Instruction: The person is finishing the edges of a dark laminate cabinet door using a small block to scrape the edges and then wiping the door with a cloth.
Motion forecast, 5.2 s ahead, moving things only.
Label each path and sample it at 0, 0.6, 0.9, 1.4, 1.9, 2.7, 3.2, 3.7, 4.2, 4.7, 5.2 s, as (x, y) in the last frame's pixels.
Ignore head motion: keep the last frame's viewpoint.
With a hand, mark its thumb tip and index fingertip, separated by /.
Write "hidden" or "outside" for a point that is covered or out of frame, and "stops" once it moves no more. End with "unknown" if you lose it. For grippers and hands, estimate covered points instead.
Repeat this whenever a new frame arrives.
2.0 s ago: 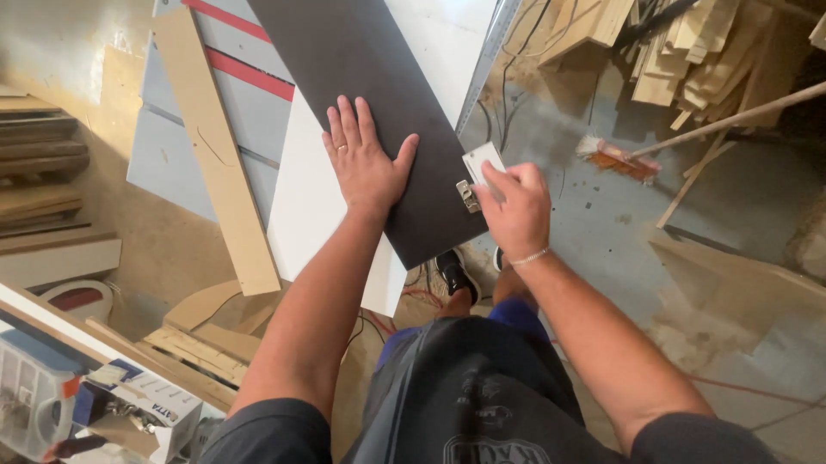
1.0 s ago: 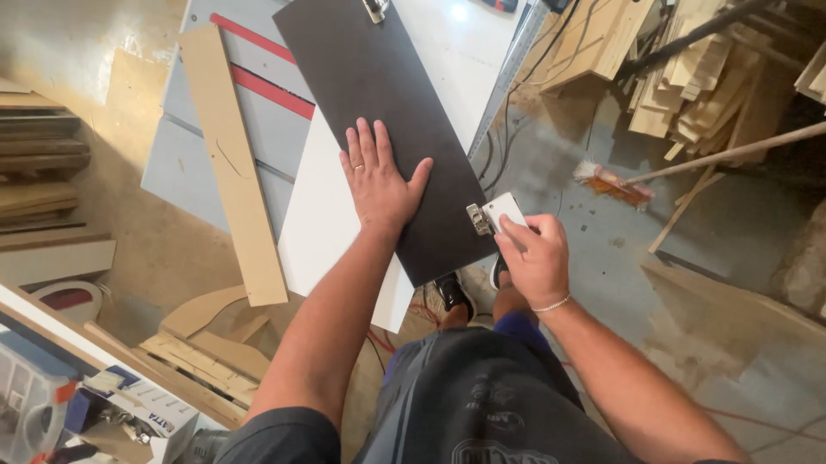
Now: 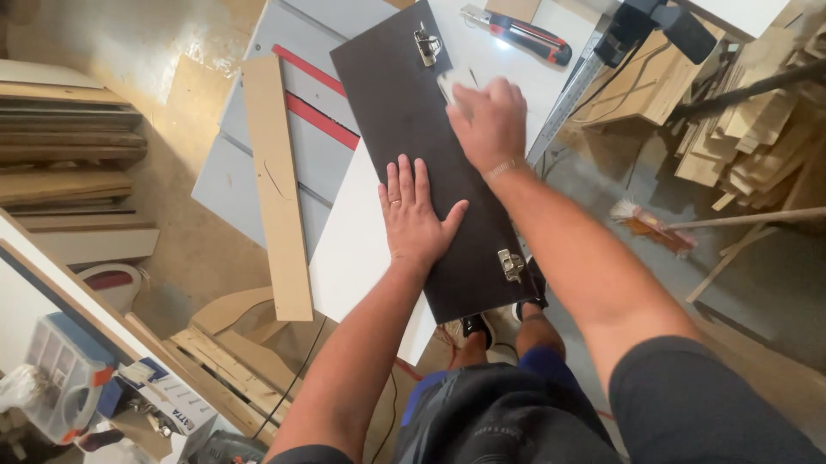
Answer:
dark laminate cabinet door with hinges: (432, 160) (435, 162) (439, 160) (440, 166) (438, 169) (442, 183) (421, 218) (411, 246) (436, 252) stops
small white sanding block: (461, 93) (457, 73) (510, 203) (527, 241) (485, 137) (562, 282) (465, 309) (449, 328) (530, 227) (525, 226) (546, 196)
red and black utility knife: (520, 35) (520, 35) (520, 35) (520, 35) (520, 35) (520, 35) (589, 79) hidden hidden hidden hidden
left hand: (467, 205)/(420, 162) (468, 208)/(421, 164) (469, 205)/(420, 161) (468, 207)/(422, 162) (469, 208)/(421, 163) (459, 223)/(408, 184) (404, 248)/(365, 226) (393, 277)/(352, 242) (454, 254)/(416, 202) (454, 249)/(419, 197) (455, 250)/(419, 196)
right hand: (450, 106)/(455, 90) (451, 83)/(452, 69) (506, 216)/(505, 198) (522, 257)/(525, 238) (473, 151)/(478, 133) (568, 269)/(565, 250) (467, 295)/(464, 282) (449, 322)/(447, 303) (527, 217)/(558, 207) (518, 220)/(543, 205) (537, 191)/(560, 174)

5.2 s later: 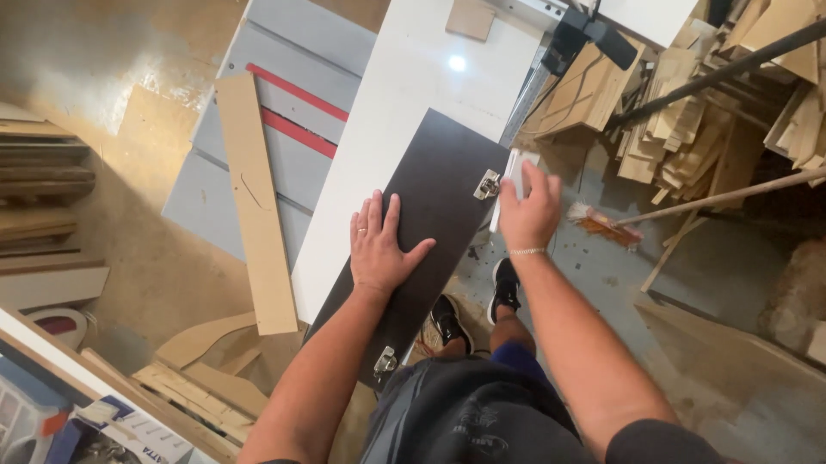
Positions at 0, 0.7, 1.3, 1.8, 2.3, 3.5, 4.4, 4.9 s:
dark laminate cabinet door with hinges: (413, 245) (415, 248) (414, 228) (410, 224) (410, 223) (419, 230) (413, 237) (413, 238)
small white sanding block: (512, 188) (540, 136) (473, 123) (479, 125) (493, 138) (540, 149) (490, 220) (489, 232)
right hand: (504, 184)/(523, 167) (532, 153)/(538, 131) (478, 138)/(470, 123) (483, 143)/(476, 129) (496, 156)/(488, 141) (536, 164)/(535, 144) (484, 210)/(509, 207) (481, 228)/(502, 217)

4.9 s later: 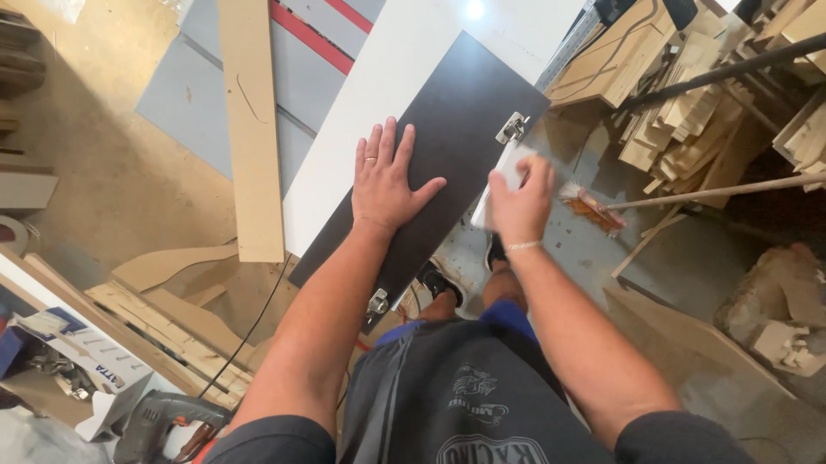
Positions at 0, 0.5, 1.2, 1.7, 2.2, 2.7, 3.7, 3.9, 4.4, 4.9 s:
dark laminate cabinet door with hinges: (423, 177) (427, 175) (428, 183) (425, 181) (433, 187) (374, 145) (367, 152) (367, 152) (372, 143) (382, 136)
small white sanding block: (505, 183) (448, 233) (432, 255) (612, 104) (617, 83) outside outside outside outside outside
left hand: (443, 179)/(412, 128) (433, 169)/(412, 127) (431, 168)/(414, 129) (477, 206)/(474, 156) (451, 198)/(458, 158) (443, 83)/(415, 100) (433, 89)/(410, 100) (441, 92)/(407, 106) (436, 87)/(408, 101) (439, 85)/(412, 104)
right hand: (496, 177)/(522, 169) (448, 247)/(455, 241) (437, 269)/(432, 259) (600, 109)/(621, 89) (616, 79)/(615, 54) outside outside outside outside outside

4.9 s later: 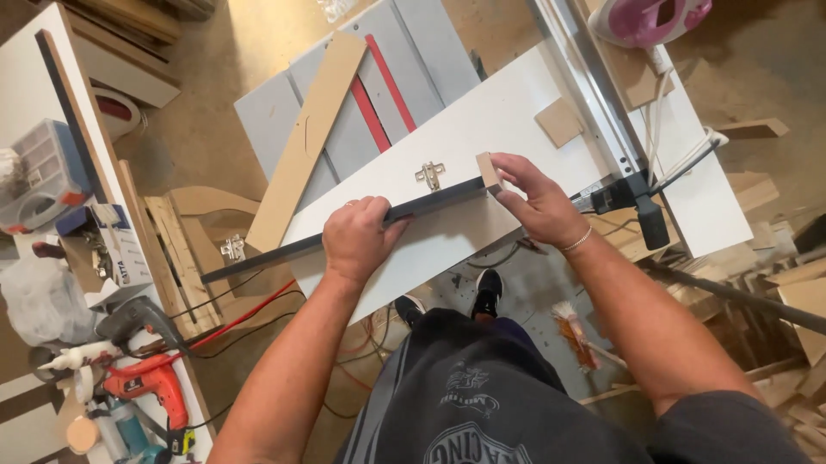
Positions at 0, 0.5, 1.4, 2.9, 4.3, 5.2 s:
dark laminate cabinet door with hinges: (348, 233) (349, 230) (361, 161) (167, 398) (254, 320) (265, 363)
small white sanding block: (490, 174) (531, 173) (527, 238) (370, 247) (338, 262) (208, 304)
left hand: (407, 218)/(382, 221) (399, 223)/(376, 214) (282, 170)/(306, 193) (87, 404)/(106, 299) (226, 299)/(159, 265) (201, 354)/(137, 320)
right hand: (503, 193)/(492, 157) (539, 196)/(534, 161) (551, 228)/(548, 170) (381, 266)/(369, 200) (365, 288)/(336, 242) (275, 332)/(200, 328)

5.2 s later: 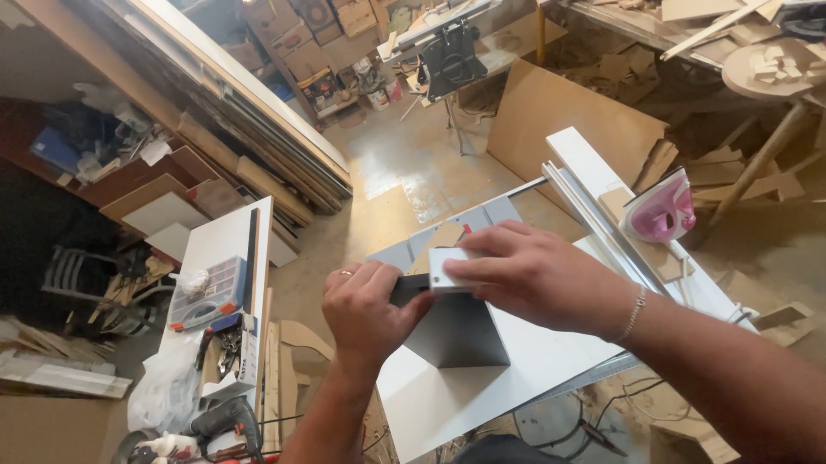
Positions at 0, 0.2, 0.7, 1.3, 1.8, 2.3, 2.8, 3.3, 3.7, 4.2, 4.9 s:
dark laminate cabinet door with hinges: (454, 322) (447, 321) (453, 332) (430, 337) (437, 354) (435, 367) (434, 365) (434, 366) stops
small white sanding block: (454, 269) (487, 253) (546, 289) (594, 342) (577, 300) (559, 327) (574, 327) (540, 335) (560, 325) (556, 333) (545, 337)
left hand: (441, 296)/(390, 298) (443, 285)/(398, 282) (441, 291)/(405, 273) (345, 325)/(327, 320) (323, 387)/(331, 373) (319, 382)/(322, 385) (487, 357)/(470, 351) (491, 362)/(471, 357) stops
right hand: (473, 292)/(452, 276) (517, 279)/(486, 253) (547, 300)/(546, 261) (607, 324)/(591, 318) (588, 277)/(563, 277) (568, 310)/(552, 301) (587, 312)/(579, 303) (553, 351)/(537, 328) (568, 345)/(562, 311) (565, 353)/(557, 325) (559, 351)/(545, 330)

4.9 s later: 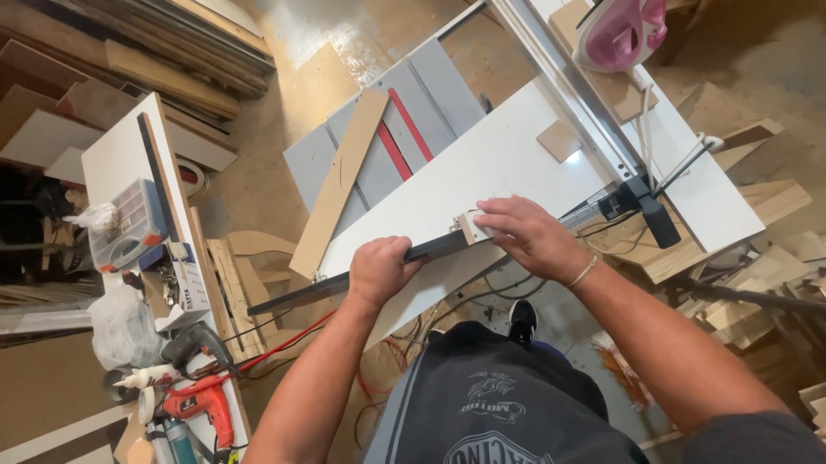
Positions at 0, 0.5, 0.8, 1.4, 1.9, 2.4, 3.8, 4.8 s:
dark laminate cabinet door with hinges: (370, 275) (373, 270) (371, 271) (349, 230) (332, 245) (277, 303) (282, 310) (238, 316)
small white sanding block: (476, 227) (508, 208) (488, 222) (554, 213) (482, 209) (397, 256) (422, 274) (382, 249)
left hand: (425, 259)/(404, 259) (426, 258)/(405, 260) (424, 257)/(403, 260) (317, 275)/(287, 281) (293, 269)/(305, 270) (199, 312)/(172, 273) (155, 342)/(196, 333) (154, 316)/(156, 295)
right hand: (494, 238)/(475, 221) (524, 224)/(503, 207) (496, 241)/(486, 216) (560, 223)/(558, 187) (489, 194)/(477, 144) (405, 233)/(368, 197) (421, 239)/(394, 232) (393, 259)/(376, 202)

